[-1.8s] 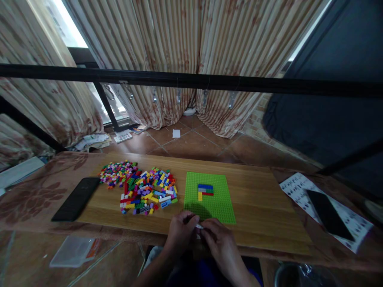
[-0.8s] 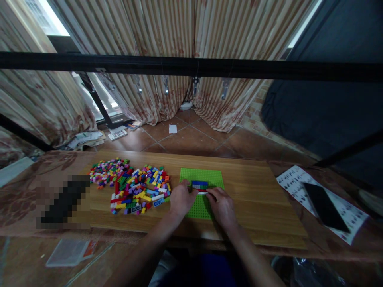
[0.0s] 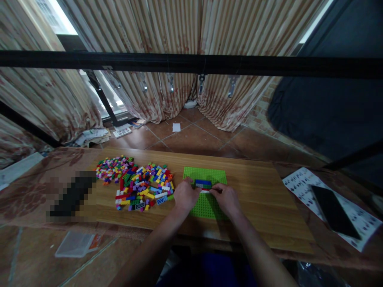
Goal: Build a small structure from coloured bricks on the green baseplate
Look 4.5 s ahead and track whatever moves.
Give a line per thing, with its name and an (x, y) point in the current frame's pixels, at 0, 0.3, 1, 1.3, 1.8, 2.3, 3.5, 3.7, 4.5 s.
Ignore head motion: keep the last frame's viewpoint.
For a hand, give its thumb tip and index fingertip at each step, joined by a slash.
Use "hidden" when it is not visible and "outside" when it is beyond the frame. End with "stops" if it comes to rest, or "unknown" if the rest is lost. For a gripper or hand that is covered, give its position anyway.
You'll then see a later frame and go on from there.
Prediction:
grey brick: (139, 206) (139, 206) (139, 206) (139, 206) (139, 206) (140, 208) (171, 226) (152, 217) hidden
left hand: (198, 189)/(192, 183) (198, 189)/(193, 183) (179, 215)/(181, 211) (158, 231)/(162, 226) (135, 223)/(138, 216) (135, 221)/(137, 211) (166, 224)/(167, 230) (150, 217)/(151, 221) (142, 210)/(143, 206)
right hand: (211, 190)/(210, 191) (211, 190)/(210, 193) (213, 205)/(211, 209) (187, 220)/(186, 224) (159, 217)/(156, 219) (145, 207)/(141, 208) (176, 230)/(170, 223) (175, 218)/(169, 213) (167, 203)/(163, 198)

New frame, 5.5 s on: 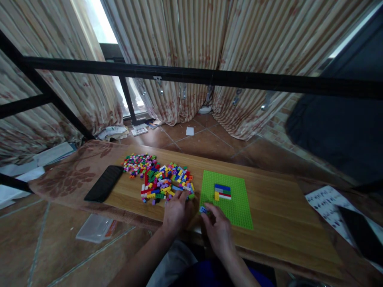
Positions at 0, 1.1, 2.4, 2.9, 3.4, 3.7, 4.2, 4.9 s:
wide light blue brick: (203, 210) (234, 210) (224, 199) (222, 197) hidden hidden hidden (223, 197)
small lime green brick: (191, 197) (196, 214) hidden hidden hidden hidden hidden hidden
left hand: (188, 203)/(190, 196) (192, 216)/(197, 213) (204, 214)/(208, 211) (203, 215)/(207, 212) (207, 212)/(215, 200) (214, 212)/(218, 198) (212, 211)/(219, 198) (222, 233)/(223, 211)
right hand: (204, 214)/(202, 207) (240, 209)/(235, 207) (227, 202)/(222, 198) (225, 201)/(220, 199) (223, 200)/(220, 202) (225, 204)/(220, 200) (228, 207)/(220, 197) (227, 239)/(220, 229)

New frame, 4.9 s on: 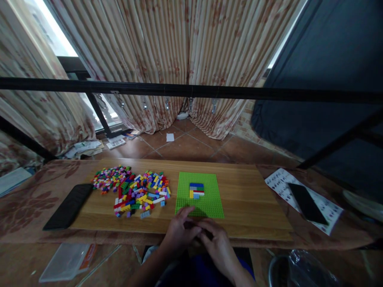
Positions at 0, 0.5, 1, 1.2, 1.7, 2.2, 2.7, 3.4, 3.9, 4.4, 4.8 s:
left hand: (196, 229)/(196, 208) (195, 209)/(198, 196) (197, 210)/(198, 197) (197, 210)/(199, 197) (197, 209)/(201, 197) (197, 209)/(200, 196) (189, 211)/(190, 196) (182, 226)/(190, 214) (182, 229)/(189, 215) (170, 229)/(176, 215) (139, 224)/(142, 212)
right hand: (199, 233)/(192, 226) (206, 198)/(201, 195) (208, 199)/(205, 197) (206, 198)/(203, 197) (205, 198)/(203, 199) (205, 204)/(200, 201) (220, 205)/(220, 196) (190, 183)/(194, 173) (179, 187)/(185, 175) (181, 187)/(186, 176) (179, 194)/(176, 188)

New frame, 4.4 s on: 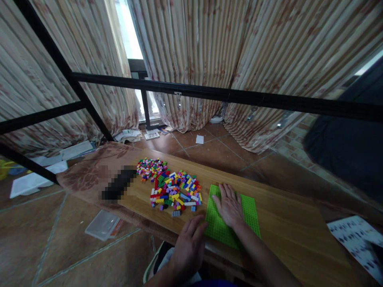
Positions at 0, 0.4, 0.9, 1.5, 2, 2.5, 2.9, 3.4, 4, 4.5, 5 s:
long white brick: (190, 204) (190, 204) (190, 204) (192, 206) (193, 208) (220, 239) (232, 219) (230, 222) (222, 224) (228, 223) (230, 218)
left hand: (200, 238)/(208, 225) (171, 219)/(175, 209) (177, 211)/(179, 208) (178, 211)/(179, 206) (178, 215)/(179, 202) (212, 238)/(215, 242) (226, 222)/(230, 220) (225, 220)/(226, 216) (224, 226)/(221, 217) (225, 220)/(223, 218) (224, 216)/(227, 215)
right hand: (214, 196)/(220, 185) (215, 204)/(211, 196) (194, 211)/(190, 204) (190, 203)/(187, 204) (196, 211)/(191, 212) (222, 241)/(220, 234) (240, 225)/(235, 219) (236, 231)/(232, 231) (229, 243)/(223, 224) (235, 230)/(228, 223) (240, 224)/(231, 219)

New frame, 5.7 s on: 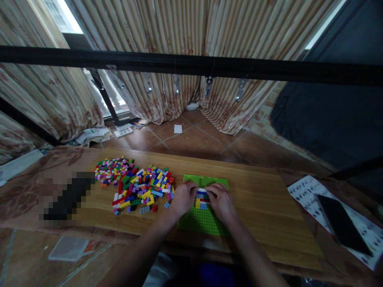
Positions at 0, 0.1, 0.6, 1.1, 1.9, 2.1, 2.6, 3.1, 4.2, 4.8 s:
long light blue brick: (157, 193) (157, 193) (157, 193) (157, 193) (157, 193) (157, 193) (157, 193) (157, 195) (202, 194) (202, 193)
left hand: (196, 188)/(200, 192) (196, 189)/(200, 193) (196, 189)/(200, 194) (196, 189)/(200, 193) (175, 220)/(181, 217) (159, 226)/(166, 219) (154, 219)/(160, 216) (155, 218)/(160, 214) (193, 197)/(196, 191) (195, 191)/(197, 188)
right hand: (208, 191)/(203, 192) (208, 191)/(203, 192) (208, 189)/(204, 190) (207, 190)/(204, 192) (210, 193)/(205, 191) (184, 205)/(180, 204) (160, 197)/(156, 196) (166, 197)/(160, 196) (209, 197)/(205, 196) (210, 194)/(207, 191)

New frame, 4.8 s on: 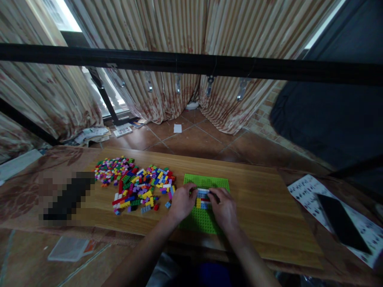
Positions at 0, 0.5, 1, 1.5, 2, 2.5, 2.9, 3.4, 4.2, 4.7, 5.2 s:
small light blue brick: (168, 205) (168, 205) (168, 205) (168, 205) (168, 205) (168, 205) (170, 210) (219, 197) (213, 193) hidden hidden
left hand: (196, 191)/(198, 188) (197, 190)/(199, 189) (197, 190)/(200, 190) (197, 190)/(199, 190) (176, 222)/(181, 218) (163, 224)/(168, 223) (163, 224)/(169, 224) (169, 219)/(174, 217) (207, 203)/(212, 191) stops
right hand: (211, 193)/(208, 190) (213, 190)/(210, 190) (210, 189)/(208, 191) (209, 189)/(209, 190) (224, 196)/(219, 195) (176, 208)/(169, 204) (171, 212)/(167, 213) (219, 201)/(216, 196) (213, 194)/(209, 191) (210, 194)/(208, 191) (212, 195)/(209, 188)

